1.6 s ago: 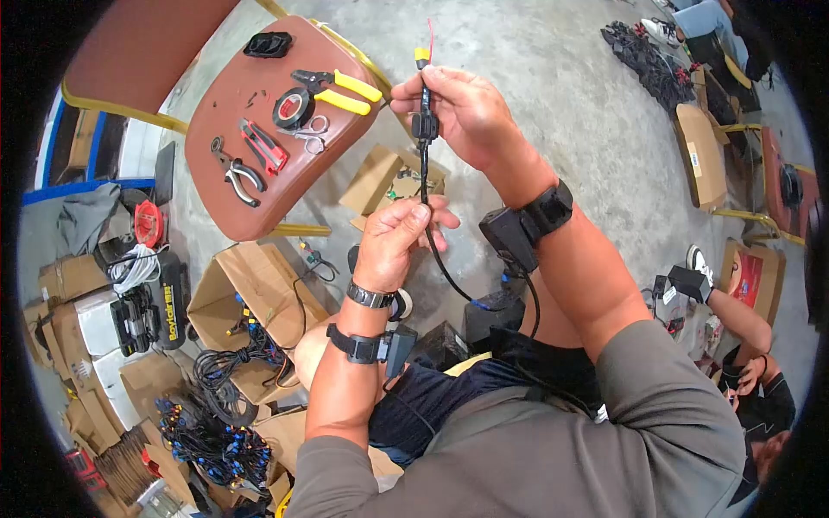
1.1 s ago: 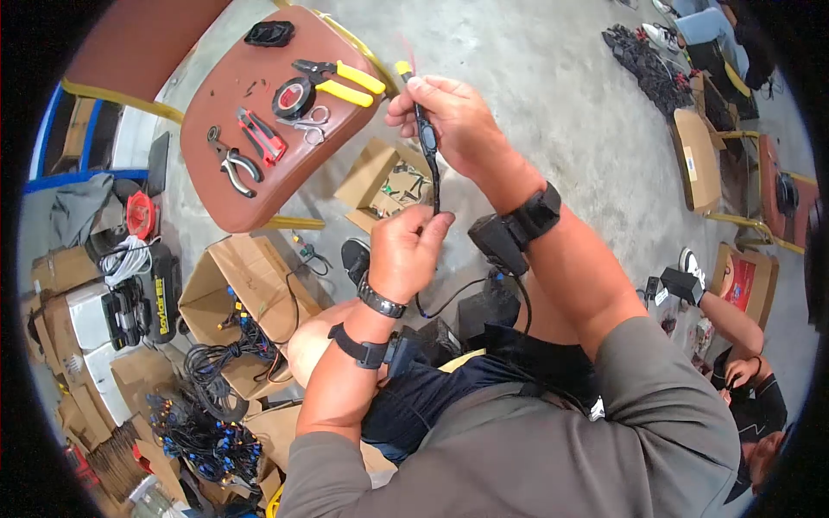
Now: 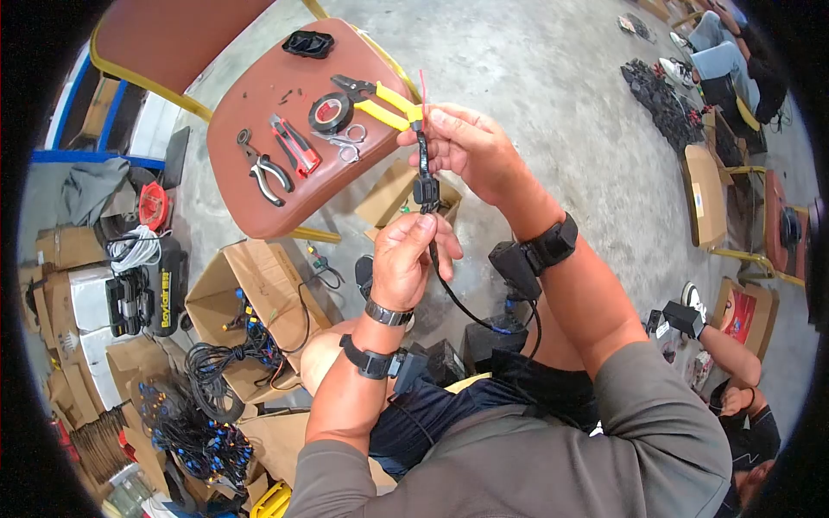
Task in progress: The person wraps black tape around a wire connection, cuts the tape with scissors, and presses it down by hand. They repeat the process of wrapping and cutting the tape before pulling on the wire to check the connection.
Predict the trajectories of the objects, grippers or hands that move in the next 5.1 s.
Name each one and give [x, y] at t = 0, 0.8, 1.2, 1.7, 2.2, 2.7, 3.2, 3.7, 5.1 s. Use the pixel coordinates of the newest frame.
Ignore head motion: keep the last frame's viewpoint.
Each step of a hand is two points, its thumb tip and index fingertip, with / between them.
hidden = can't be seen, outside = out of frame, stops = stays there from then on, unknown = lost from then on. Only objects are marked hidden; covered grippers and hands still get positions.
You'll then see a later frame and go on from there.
black cable with inline module and yellow connector: [429, 211] [453, 224] [436, 218] [434, 213] [417, 258] [393, 235] [402, 246] [391, 248] [368, 230]
left hand: [424, 216]/[448, 229] [459, 234]/[443, 249] [444, 227]/[432, 251] [443, 223]/[438, 241] [361, 195]/[372, 191] [338, 190]/[344, 190] [320, 196]/[330, 189] [306, 206]/[325, 194] [339, 184]/[346, 199]
right hand: [436, 116]/[406, 117] [424, 143]/[425, 146] [432, 121]/[422, 137] [410, 167]/[409, 184] [379, 217]/[380, 231] [375, 254]/[374, 221] [376, 223]/[364, 219] [384, 211]/[357, 223] [364, 249]/[356, 214]

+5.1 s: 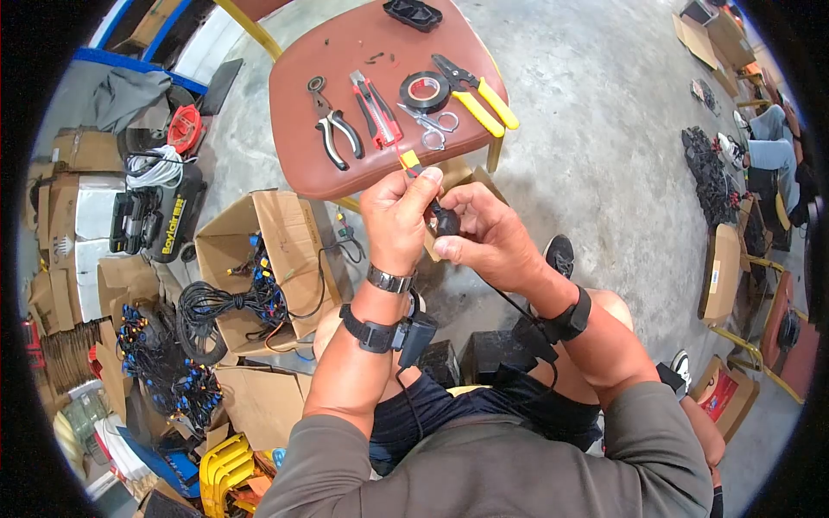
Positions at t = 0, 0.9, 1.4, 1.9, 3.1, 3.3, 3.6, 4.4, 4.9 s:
black cable with inline module and yellow connector: [449, 229] [461, 212] [455, 206] [447, 200] [374, 183] [371, 181] [378, 172] [397, 179] [405, 205]
left hand: [433, 172]/[435, 189] [440, 169]/[443, 169] [437, 167]/[441, 178] [430, 165]/[437, 167] [265, 165]/[288, 157] [264, 166]/[286, 155] [273, 156]/[302, 131] [380, 177]/[348, 127] [375, 179]/[376, 165]
right hand: [441, 248]/[440, 208] [458, 221]/[453, 194] [454, 216]/[449, 187] [451, 212]/[436, 211] [485, 210]/[480, 209] [498, 209]/[491, 204] [507, 203]/[501, 196] [521, 224]/[512, 212] [509, 251]/[504, 239]

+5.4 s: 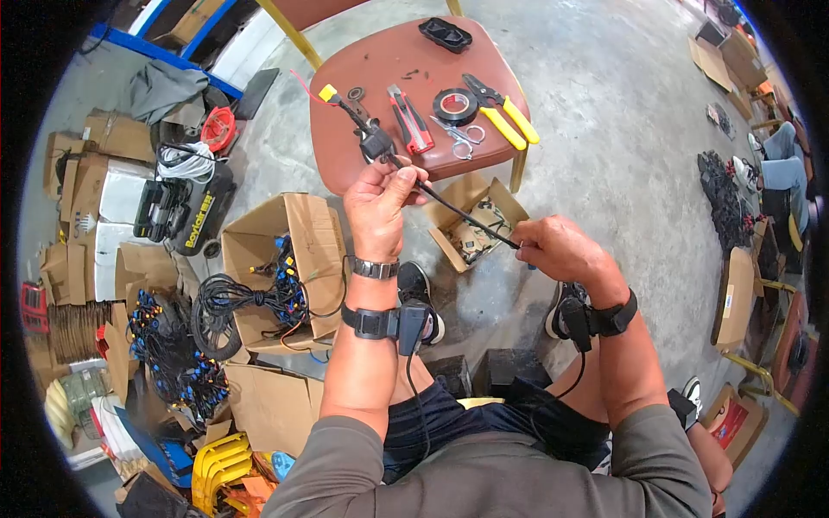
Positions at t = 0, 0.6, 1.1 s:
left hand: [407, 169]/[409, 162] [398, 168]/[400, 145] [365, 161]/[357, 140]

